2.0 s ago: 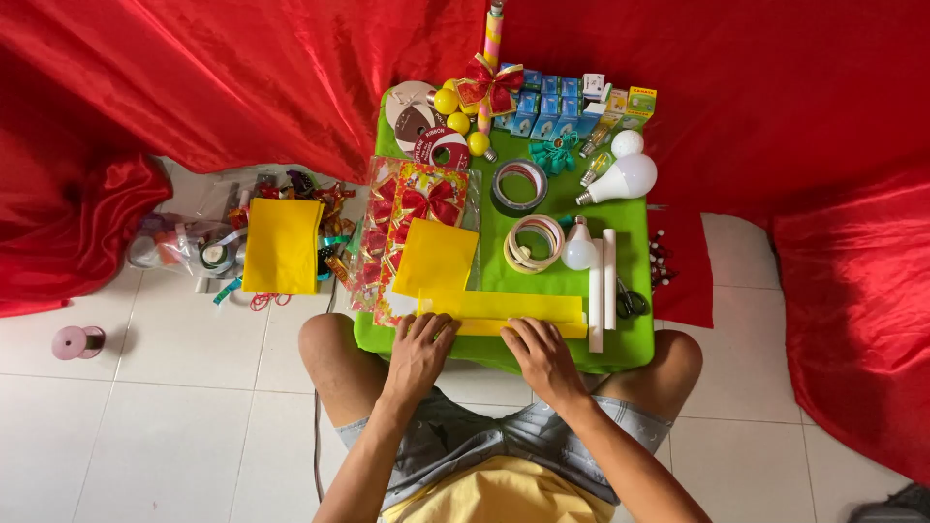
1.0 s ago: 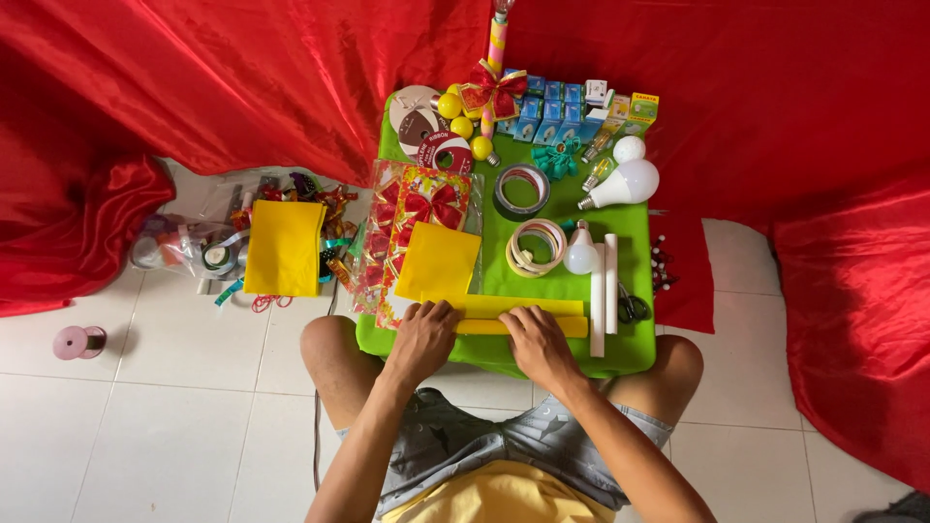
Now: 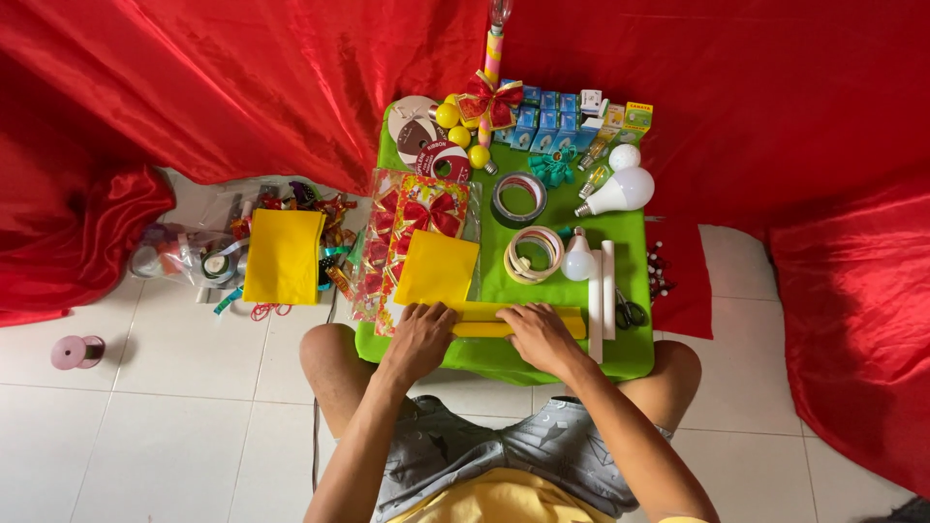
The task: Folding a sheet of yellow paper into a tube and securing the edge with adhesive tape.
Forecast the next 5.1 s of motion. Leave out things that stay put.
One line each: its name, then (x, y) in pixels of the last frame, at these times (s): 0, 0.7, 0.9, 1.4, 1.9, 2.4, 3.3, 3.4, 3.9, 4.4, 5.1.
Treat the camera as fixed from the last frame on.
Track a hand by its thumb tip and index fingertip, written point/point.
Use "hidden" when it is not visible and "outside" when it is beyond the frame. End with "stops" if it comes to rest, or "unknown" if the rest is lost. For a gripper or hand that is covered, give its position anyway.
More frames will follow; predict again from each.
long yellow paper sheet / tube: (496, 321) (493, 321) (493, 321) (491, 320) (492, 319) (492, 318) (493, 311) (494, 310) (496, 307) (509, 278) (512, 301)
left hand: (449, 335)/(456, 323) (442, 338)/(453, 323) (442, 338)/(453, 322) (443, 335)/(452, 322) (445, 329)/(451, 321) (449, 325)/(450, 319) (444, 316)/(447, 308) (443, 316)/(447, 308) (445, 319)/(445, 310) (474, 361)/(494, 355) (486, 382)/(513, 388)
right hand: (511, 335)/(499, 316) (508, 333)/(500, 326) (508, 334)/(498, 326) (510, 336)/(501, 323) (513, 333)/(503, 318) (511, 326)/(504, 316) (509, 309)/(508, 306) (508, 309)/(509, 304) (514, 313)/(513, 300) (518, 335)/(519, 303) (512, 348)/(500, 328)

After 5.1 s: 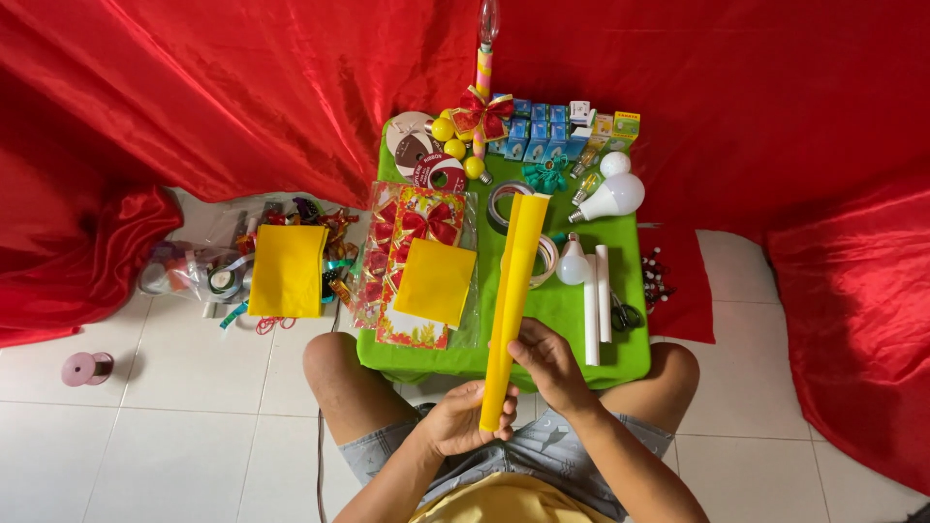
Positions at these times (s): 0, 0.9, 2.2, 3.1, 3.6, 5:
long yellow paper sheet / tube: (510, 305) (549, 298) (557, 329) (574, 298) (569, 303) (585, 301)
left hand: (487, 386)/(513, 392) (491, 377)/(475, 351) (485, 388)/(461, 351) (472, 382)/(470, 361) (478, 388)/(468, 364) outside
right hand: (510, 350)/(498, 332) (533, 322)/(533, 307) (520, 359)/(522, 331) (551, 318)/(550, 299) (546, 322)/(545, 300) (592, 303)/(575, 291)

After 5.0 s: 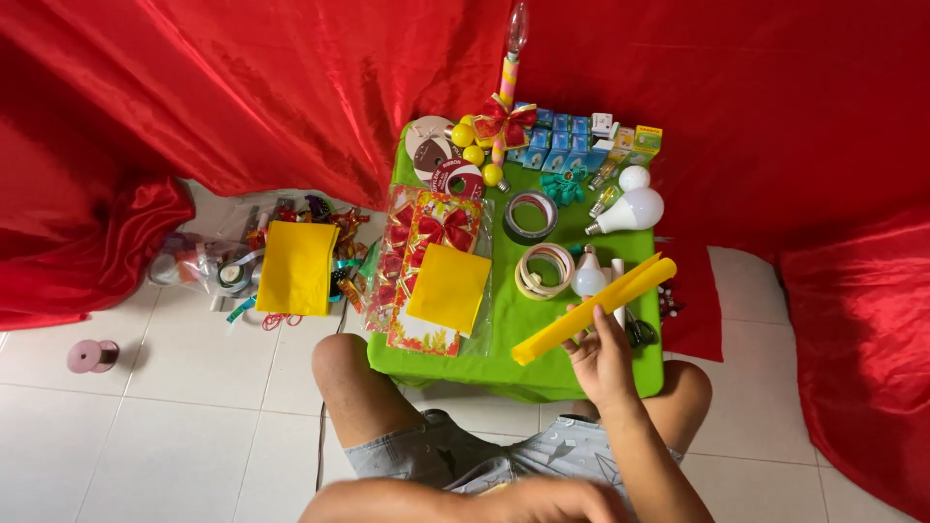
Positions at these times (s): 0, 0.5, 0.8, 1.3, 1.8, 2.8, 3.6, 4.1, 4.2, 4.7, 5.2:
long yellow paper sheet / tube: (594, 309) (588, 316) (588, 311) (572, 321) (509, 357) (480, 330) (469, 324) (488, 342) (495, 346) (502, 350) (470, 338)
right hand: (601, 312)/(585, 299) (602, 310)/(582, 302) (588, 317)/(574, 303) (559, 354)/(558, 320) (513, 389)/(520, 343) (512, 376)/(493, 353) (501, 407)/(495, 380) (514, 383)/(510, 370) (520, 382)/(512, 360) (518, 383)/(520, 355) (501, 379)/(512, 368)

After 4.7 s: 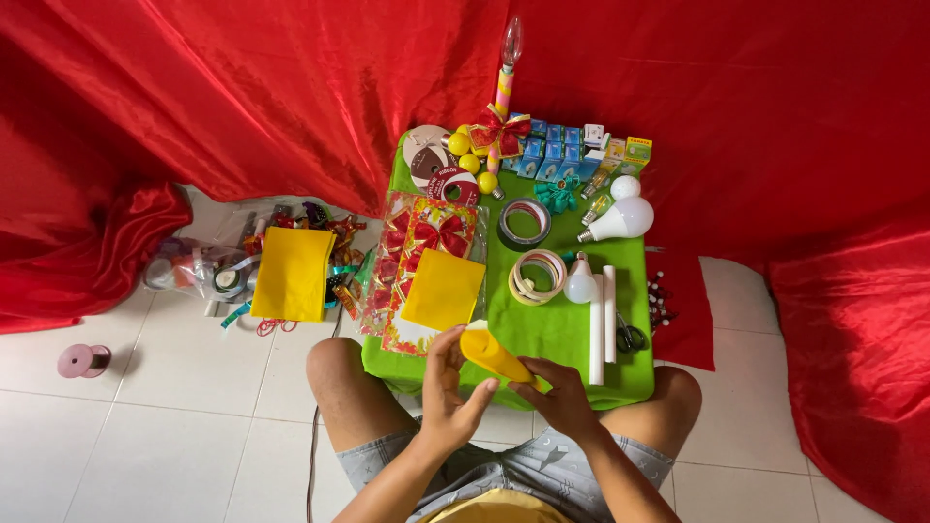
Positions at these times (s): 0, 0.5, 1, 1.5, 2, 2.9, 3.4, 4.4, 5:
long yellow paper sheet / tube: (497, 357) (465, 345) (473, 362) (459, 354) (459, 350) (456, 349) (456, 349) (463, 350) (464, 349)
small piece of adhesive tape: hidden hidden hidden hidden hidden hidden hidden (573, 348) (610, 332)
left hand: (495, 381)/(465, 329) (480, 347)/(461, 315) (482, 344)/(495, 327) (496, 359)/(491, 336) (501, 362)/(510, 333) (538, 337)/(539, 336) (537, 335)/(534, 333) (485, 351)/(495, 343) (452, 358)/(462, 350)
right hand: (514, 390)/(516, 362) (496, 386)/(507, 375) (485, 414)/(494, 392) (568, 351)/(571, 329) (541, 353)/(544, 345) (542, 352)/(542, 348) (542, 358)/(543, 355) (573, 356)/(575, 349) (609, 343)/(612, 333)

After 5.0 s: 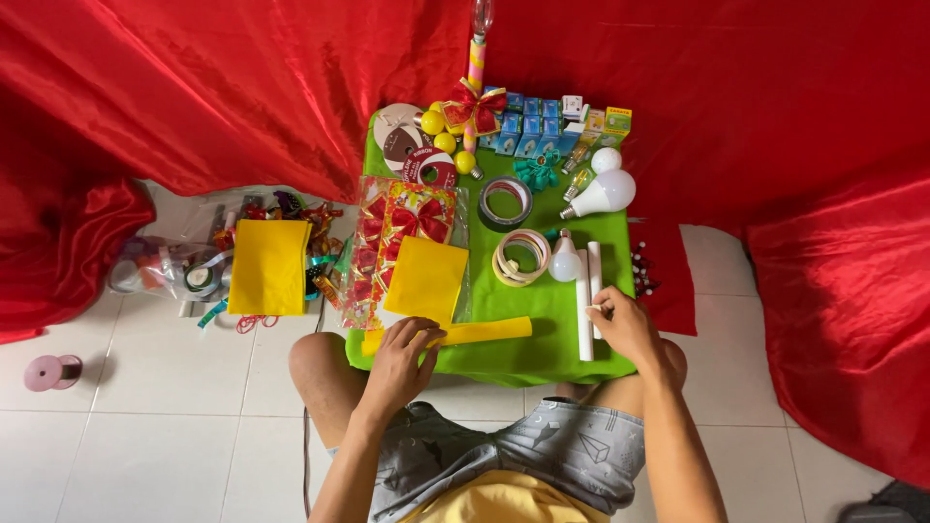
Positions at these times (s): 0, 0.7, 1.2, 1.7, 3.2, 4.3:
long yellow paper sheet / tube: (448, 334) (446, 333) (446, 336) (418, 300) (419, 320) (460, 347)
small piece of adhesive tape: (594, 308) (589, 319) stops
left hand: (435, 344)/(445, 335) (445, 350)/(450, 330) (440, 340)/(452, 329) (425, 322)/(428, 299) (435, 328)/(429, 306) (458, 359)/(460, 321)
right hand: (593, 318)/(596, 308) (579, 324)/(593, 310) (554, 328)/(560, 312) (486, 371)/(491, 341) (518, 346)/(499, 332) (512, 358)/(512, 332)

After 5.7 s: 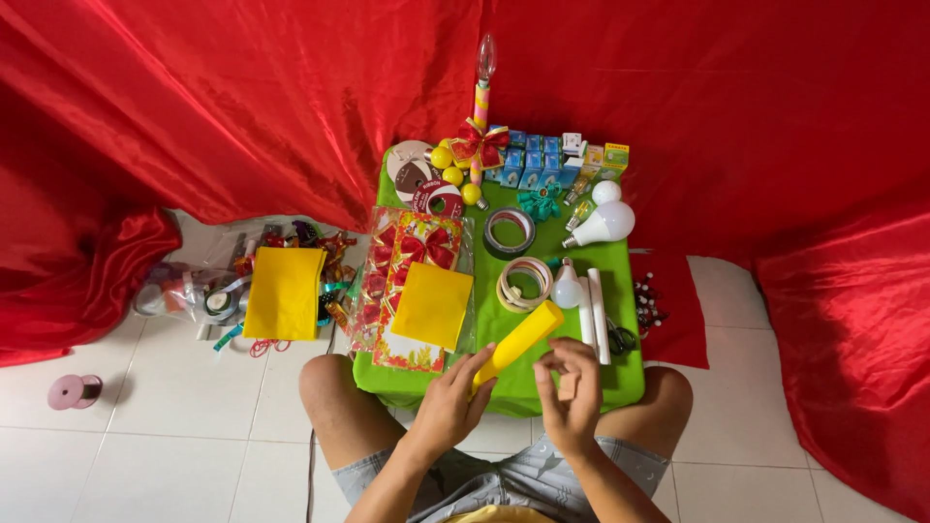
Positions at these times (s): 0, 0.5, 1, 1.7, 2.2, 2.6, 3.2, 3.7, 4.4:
long yellow paper sheet / tube: (511, 346) (485, 358) (479, 363) (483, 358) (473, 368) (469, 373) (469, 371) (476, 375) (472, 378)
left hand: (491, 384)/(492, 346) (481, 374)/(486, 344) (478, 374)/(483, 345) (480, 374)/(481, 347) (473, 377)/(484, 352) (465, 385)/(488, 357) (468, 383)/(486, 355) (482, 381)/(492, 358) (481, 383)/(489, 362)
right hand: (536, 370)/(554, 348) (516, 371)/(533, 336) (517, 377)/(521, 342) (508, 382)/(524, 338) (516, 387)/(518, 350) (511, 389)/(514, 364) (515, 392)/(513, 360) (533, 387)/(528, 362) (530, 392)/(528, 370)

